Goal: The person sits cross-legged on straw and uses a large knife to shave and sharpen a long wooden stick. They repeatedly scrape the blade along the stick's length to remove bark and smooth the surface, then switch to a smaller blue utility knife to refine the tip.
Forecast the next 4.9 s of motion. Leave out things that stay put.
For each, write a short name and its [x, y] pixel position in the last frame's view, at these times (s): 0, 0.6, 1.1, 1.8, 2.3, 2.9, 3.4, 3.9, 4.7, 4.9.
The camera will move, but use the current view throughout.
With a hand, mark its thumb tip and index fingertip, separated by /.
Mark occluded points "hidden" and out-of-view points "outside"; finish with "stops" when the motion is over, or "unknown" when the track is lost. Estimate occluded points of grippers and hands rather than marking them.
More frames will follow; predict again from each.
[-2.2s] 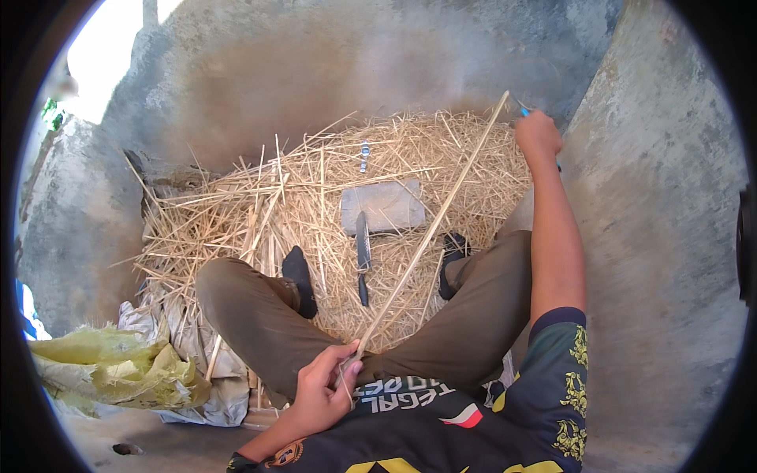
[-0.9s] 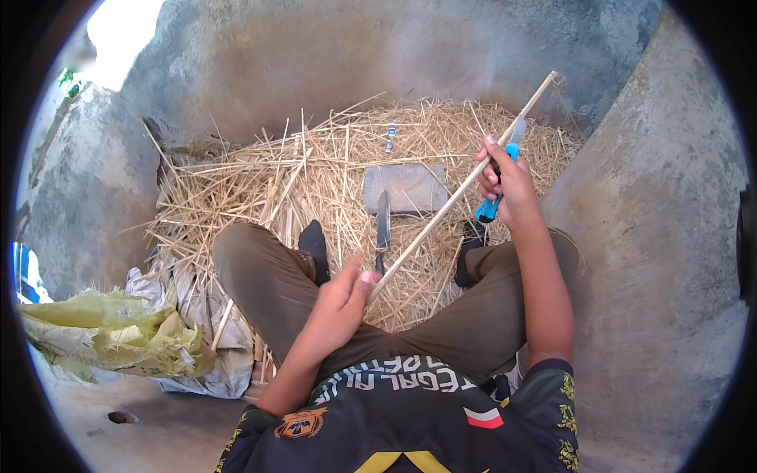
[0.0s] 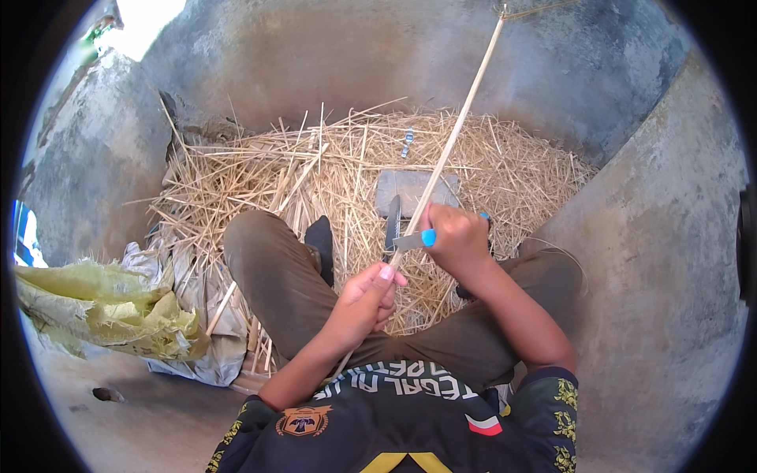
long thin wooden stick: [431, 187] [504, 182] [522, 220] [596, 280] [487, 170] [520, 198] [526, 206] [535, 210] [448, 200] [460, 189]
blue utility knife: [442, 233] [487, 244] [588, 149] [485, 234] [488, 226] [560, 176] [569, 171] [602, 142] [506, 171] [486, 192]
left hand: [388, 269]/[398, 286] [424, 292]/[420, 314] [419, 327]/[409, 347] [440, 358]/[429, 368] [395, 307]/[391, 333] [407, 321]/[398, 346] [414, 327]/[403, 350] [417, 330]/[402, 349] [389, 292]/[402, 286] [392, 294]/[402, 285]
right hand: [427, 207]/[437, 226] [478, 223]/[481, 230] [563, 142]/[560, 147] [485, 213]/[493, 218] [471, 206]/[478, 206] [537, 159]/[539, 169] [554, 155]/[555, 169] [589, 129]/[585, 145] [489, 145]/[495, 168] [464, 164]/[463, 184]

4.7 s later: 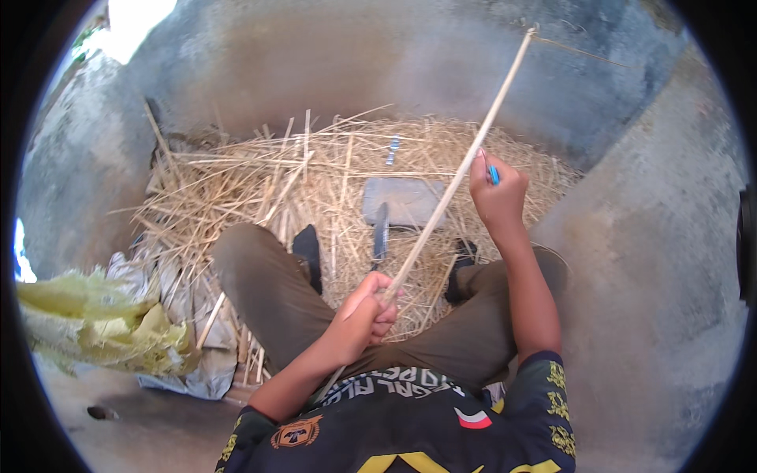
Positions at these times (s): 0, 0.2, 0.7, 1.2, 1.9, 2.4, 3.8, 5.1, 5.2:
long thin wooden stick: [440, 209] [452, 198] [442, 196] [391, 181] [388, 174] [443, 204] [445, 216] [448, 165] [440, 168]
blue utility knife: [496, 179] [477, 200] [480, 211] [401, 252] [406, 222] [545, 111] [513, 155] [446, 222] [445, 221]
left hand: [385, 302]/[397, 295] [388, 303]/[397, 294] [386, 305]/[384, 321] [368, 284]/[367, 305] [368, 278]/[366, 295] [372, 330]/[365, 343] [374, 327]/[366, 335] [376, 304]/[382, 324] [378, 306]/[382, 324]
right hand: [478, 154]/[484, 176] [455, 173]/[454, 193] [457, 185]/[448, 183] [385, 230]/[395, 247] [395, 196]/[402, 214] [535, 106]/[538, 109] [506, 151]/[507, 154] [433, 198]/[442, 214] [431, 197]/[440, 214]

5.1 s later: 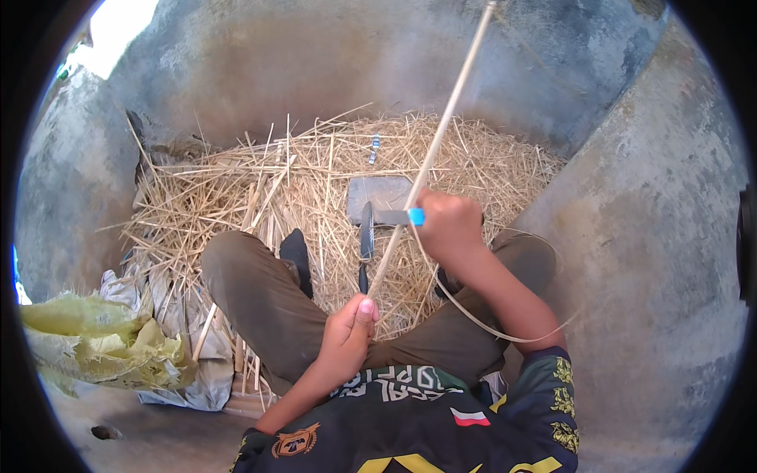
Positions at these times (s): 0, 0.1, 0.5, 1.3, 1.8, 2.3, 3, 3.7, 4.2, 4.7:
long thin wooden stick: [429, 160] [422, 164] [414, 165] [371, 240] [389, 222] [459, 206] [482, 196] [528, 222] [514, 205] [456, 168]
blue utility knife: [431, 216] [430, 216] [451, 143] [436, 216] [421, 217] [509, 140] [518, 169] [613, 123] [595, 113] [423, 286]
left hand: [366, 303]/[373, 322] [368, 304]/[373, 322] [366, 305]/[369, 328] [378, 276]/[371, 261] [368, 273]/[379, 280] [396, 319]/[401, 327] [395, 331]/[402, 338] [409, 352]/[408, 358] [397, 349]/[400, 353] [377, 320]/[386, 328]
right hand: [416, 193]/[427, 209] [414, 192]/[425, 209] [442, 122]/[449, 131] [420, 200]/[426, 207] [411, 203]/[417, 214] [495, 135]/[499, 147] [510, 147]/[514, 153] [601, 107]/[601, 102] [582, 103]/[584, 110] [406, 263]/[417, 278]

